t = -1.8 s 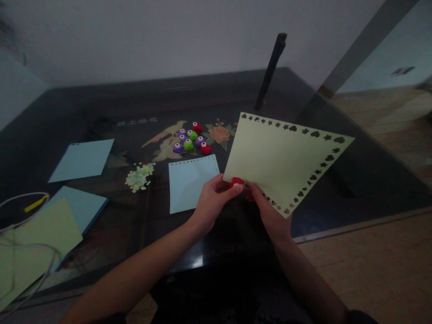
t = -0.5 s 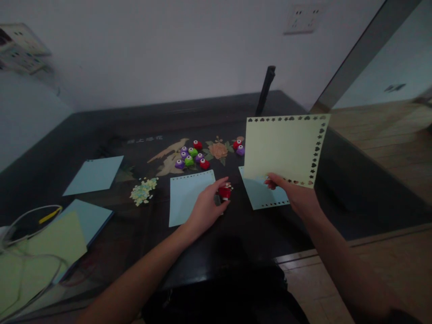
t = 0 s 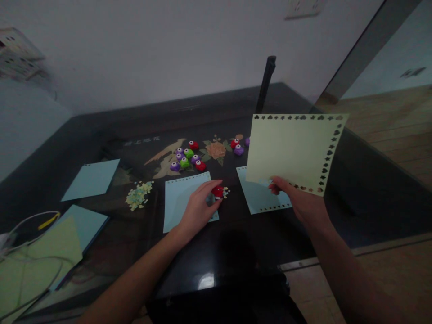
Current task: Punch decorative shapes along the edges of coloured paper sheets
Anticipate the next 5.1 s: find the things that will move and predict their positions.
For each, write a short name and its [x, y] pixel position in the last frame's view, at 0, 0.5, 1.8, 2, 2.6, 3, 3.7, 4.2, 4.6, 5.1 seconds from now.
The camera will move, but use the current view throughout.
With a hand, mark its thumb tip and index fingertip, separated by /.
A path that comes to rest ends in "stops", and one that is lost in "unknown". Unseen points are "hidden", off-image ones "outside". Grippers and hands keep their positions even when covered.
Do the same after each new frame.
green paper sheet with punched edges: [294, 151] [302, 150] [314, 147] [305, 148] [275, 158] [270, 169] [266, 185] stops
red craft punch: [218, 192] [220, 186] [246, 157] [249, 153] hidden hidden [251, 149] stops
left hand: [219, 198]/[223, 182] [225, 194]/[224, 182] [258, 143]/[259, 142] [261, 141]/[262, 153] [248, 167]/[245, 170] [248, 177]/[242, 164] [247, 191]/[249, 189] stops
right hand: [272, 178]/[277, 183] [282, 174]/[284, 179] [295, 168]/[294, 175] [288, 171]/[286, 177] [298, 167]/[299, 162] [296, 170]/[297, 161] [291, 180]/[286, 170] [291, 182]/[284, 175] stops

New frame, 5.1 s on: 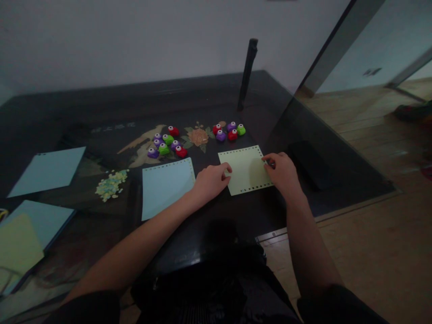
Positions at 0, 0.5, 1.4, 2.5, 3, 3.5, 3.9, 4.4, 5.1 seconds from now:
blue paper sheet with punched edges: [169, 187] [169, 187] [169, 187] [174, 186] [170, 186] [168, 182] [171, 176] [178, 184] [169, 171]
left hand: [227, 178]/[231, 174] [228, 178]/[232, 174] [146, 169]/[151, 165] [159, 181]/[156, 168] [154, 178]/[150, 158] [148, 170]/[150, 162] [153, 179]/[159, 181] [161, 190]/[161, 194] [155, 182]/[156, 185]
right hand: [268, 165]/[262, 161] [267, 162]/[263, 159] [220, 158]/[217, 155] [188, 166]/[186, 161] [181, 162]/[182, 161] [182, 155]/[186, 152] [183, 149]/[188, 145] [186, 152]/[189, 149] [190, 145]/[195, 151]

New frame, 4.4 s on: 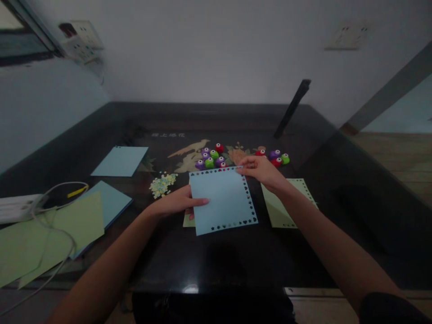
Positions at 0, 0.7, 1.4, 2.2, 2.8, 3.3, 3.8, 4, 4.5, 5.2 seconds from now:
blue paper sheet with punched edges: [222, 199] [216, 185] [190, 156] [198, 157] [228, 160] [224, 164] [225, 164] [226, 164] [226, 164] [232, 167]
red craft punch: [223, 167] [224, 166] [224, 165] [230, 165] [262, 187] [257, 191] [255, 192] [255, 193] stops
left hand: [209, 202]/[206, 205] [206, 193]/[203, 195] [193, 172]/[190, 171] [200, 179]/[197, 178] [233, 187]/[229, 187] [234, 191]/[232, 199] [235, 192]/[234, 199] [235, 193]/[234, 200] [234, 192]/[233, 199] [236, 195]/[233, 203]
right hand: [236, 171]/[239, 168] [239, 165]/[242, 171] [221, 171]/[225, 164] [229, 171]/[229, 163] [263, 189]/[256, 181] [255, 195]/[253, 188] [252, 198]/[252, 188] [251, 199]/[252, 189] [252, 200]/[252, 189] [249, 205]/[248, 193]

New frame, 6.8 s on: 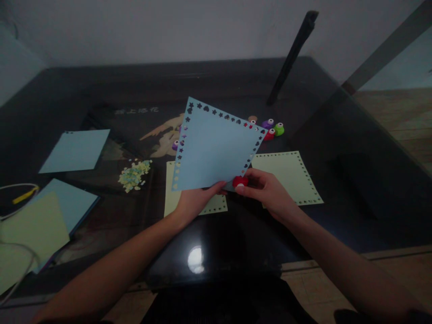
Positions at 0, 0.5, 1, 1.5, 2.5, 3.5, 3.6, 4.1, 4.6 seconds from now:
left hand: [223, 181]/[218, 189] [224, 182]/[222, 192] [225, 182]/[220, 189] [225, 184]/[222, 185] [227, 184]/[224, 176] stops

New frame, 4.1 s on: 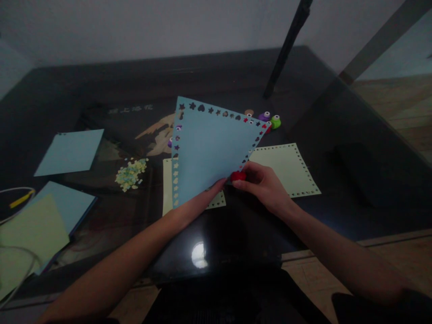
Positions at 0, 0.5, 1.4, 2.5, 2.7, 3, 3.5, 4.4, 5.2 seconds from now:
blue paper sheet with punched edges: [211, 147] [209, 146] [208, 146] [201, 147] [193, 145] [192, 144] [193, 144] [195, 146] [203, 130]
red craft punch: [238, 177] [237, 177] [237, 177] [238, 174] [238, 174] [240, 175] [243, 175] [248, 166] [282, 140]
left hand: [226, 178]/[220, 167] [224, 177]/[221, 169] [224, 179]/[220, 167] [220, 174]/[212, 166] [217, 172]/[213, 173] [217, 171]/[214, 174] [217, 172]/[215, 176] [215, 172]/[213, 183] [204, 165]/[202, 174]
right hand: [232, 184]/[235, 177] [231, 183]/[234, 177] [230, 184]/[234, 177] [232, 185]/[232, 166] [234, 186]/[233, 161] [237, 186]/[233, 161] [246, 183]/[232, 165] [246, 173]/[239, 163] [272, 146]/[270, 133]

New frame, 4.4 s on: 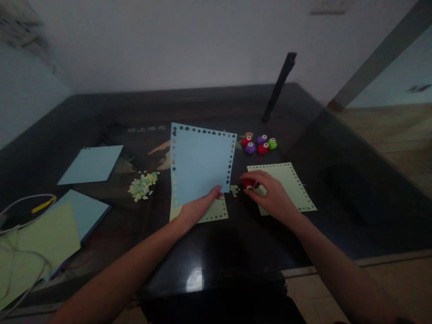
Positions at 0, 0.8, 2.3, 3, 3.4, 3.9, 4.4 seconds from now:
blue paper sheet with punched edges: [202, 163] [210, 150] [225, 158] [233, 166] [241, 165] [260, 164] [284, 176]
red craft punch: [248, 182] [275, 159] [275, 137] [275, 141] stops
left hand: [219, 186]/[217, 196] [210, 179]/[207, 188] [217, 188]/[214, 195] [220, 191]/[215, 200] [216, 183]/[216, 180] [230, 182]/[231, 176] [262, 190]/[265, 187]
right hand: [247, 188]/[240, 179] [268, 165]/[267, 154] [268, 141]/[269, 137] [259, 151]/[255, 156] [263, 159]/[264, 159] [285, 159]/[283, 159] [300, 169]/[301, 163]

